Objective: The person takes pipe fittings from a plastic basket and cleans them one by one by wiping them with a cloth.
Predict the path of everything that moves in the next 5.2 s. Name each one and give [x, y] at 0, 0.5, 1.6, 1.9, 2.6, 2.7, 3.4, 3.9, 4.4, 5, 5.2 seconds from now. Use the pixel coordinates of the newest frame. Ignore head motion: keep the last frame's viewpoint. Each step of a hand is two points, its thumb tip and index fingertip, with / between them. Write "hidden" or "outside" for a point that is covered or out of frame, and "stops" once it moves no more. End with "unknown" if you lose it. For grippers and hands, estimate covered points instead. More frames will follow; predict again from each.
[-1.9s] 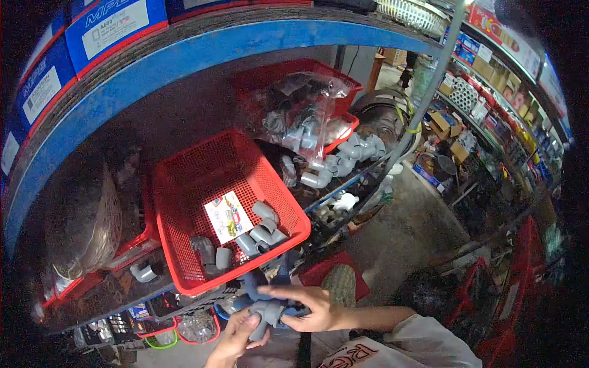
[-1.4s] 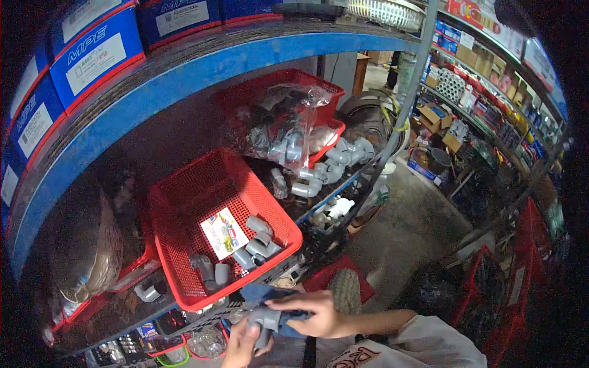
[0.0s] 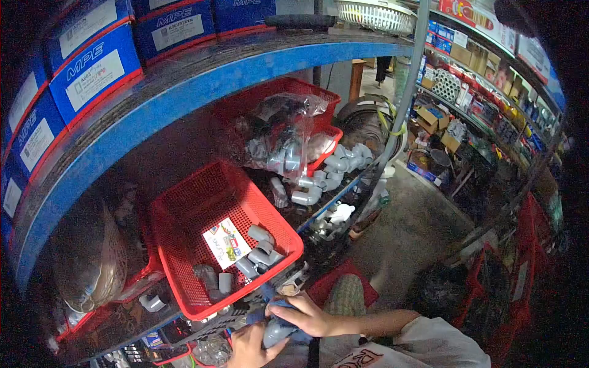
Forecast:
blue cloth: [281, 311] [278, 289] [286, 305] [280, 301] [292, 295] [293, 293] [297, 299] [291, 307] [286, 302] [286, 332] [283, 324]
gray PVC elbow fitting: [275, 332] [271, 320] [278, 324] [270, 323] [249, 309] [260, 309] [265, 309] [260, 306] [283, 324] [273, 300] [266, 307]
left hand: [281, 340]/[263, 317] [270, 320]/[272, 317] [287, 329]/[270, 315] [274, 321]/[273, 316] [248, 320]/[235, 306] [259, 322]/[240, 305] [266, 318]/[247, 302] [250, 317]/[254, 305] [271, 331]/[282, 324] [282, 313]/[257, 300] [256, 312]/[268, 309]
right hand: [275, 315]/[268, 305] [293, 313]/[286, 308] [289, 303]/[285, 301] [284, 309]/[285, 294] [302, 282]/[294, 280] [296, 291]/[292, 276] [297, 285]/[291, 286] [286, 319]/[281, 305] [288, 328]/[289, 318] [290, 302]/[288, 292] [278, 328]/[284, 306]

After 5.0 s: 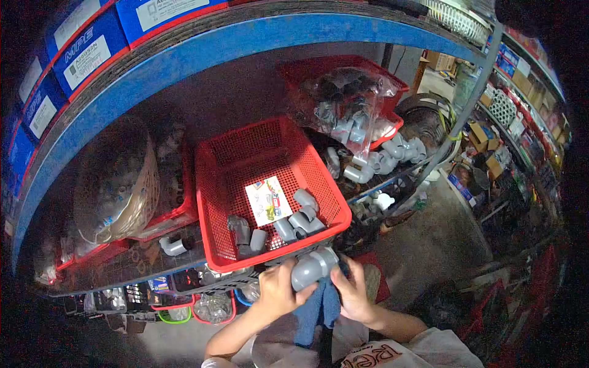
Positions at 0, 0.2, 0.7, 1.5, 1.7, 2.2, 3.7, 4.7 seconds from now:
blue cloth: [318, 304] [316, 294] [320, 272] [312, 295] [298, 274] [299, 279] [268, 316] [279, 311]
gray PVC elbow fitting: [311, 268] [305, 273] [300, 268] [288, 283] [289, 294] [288, 285] [182, 283] [165, 257]
left hand: [316, 284]/[296, 263] [294, 276]/[304, 275] [286, 276]/[293, 260] [291, 297]/[273, 275] [294, 305]/[278, 282] [272, 278]/[272, 279] [170, 293]/[174, 285] [197, 289]/[203, 295]
right hand: [333, 272]/[331, 261] [309, 298]/[323, 276] [290, 294]/[307, 267] [321, 250]/[309, 243] [308, 262]/[292, 252] [299, 283]/[302, 265] [293, 273]/[274, 278] [309, 279]/[282, 290]

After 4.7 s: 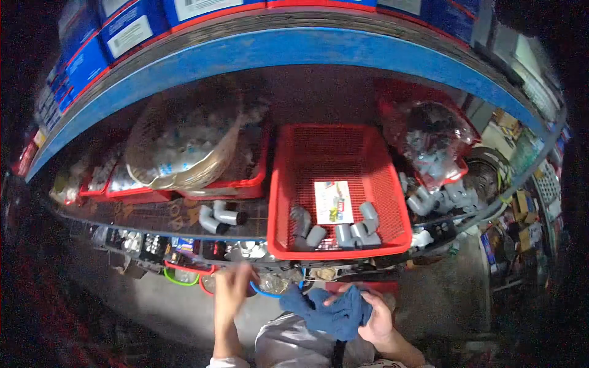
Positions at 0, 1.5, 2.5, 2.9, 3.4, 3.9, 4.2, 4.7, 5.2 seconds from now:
blue cloth: [329, 311] [282, 293] [268, 257] [305, 262] [339, 284] [335, 294] [336, 300] [341, 297] [317, 334]
gray PVC elbow fitting: [370, 215] [371, 206] [368, 201] [375, 262] [361, 305] [364, 312] [358, 318] [352, 309] [343, 312]
left hand: [246, 266]/[248, 273] [277, 306]/[259, 287] [277, 298]/[276, 295] [293, 303]/[296, 299] [334, 303]/[338, 296] [290, 310]/[291, 296] [313, 320]/[321, 304] [325, 312]/[332, 302] [320, 318]/[329, 310]
right hand: [369, 288]/[339, 291] [365, 207]/[372, 205] [367, 205]/[371, 200] [387, 248]/[363, 246] [371, 291]/[349, 291] [363, 298]/[350, 289] [356, 309]/[342, 310] [344, 328]/[348, 287] [347, 338]/[346, 281]

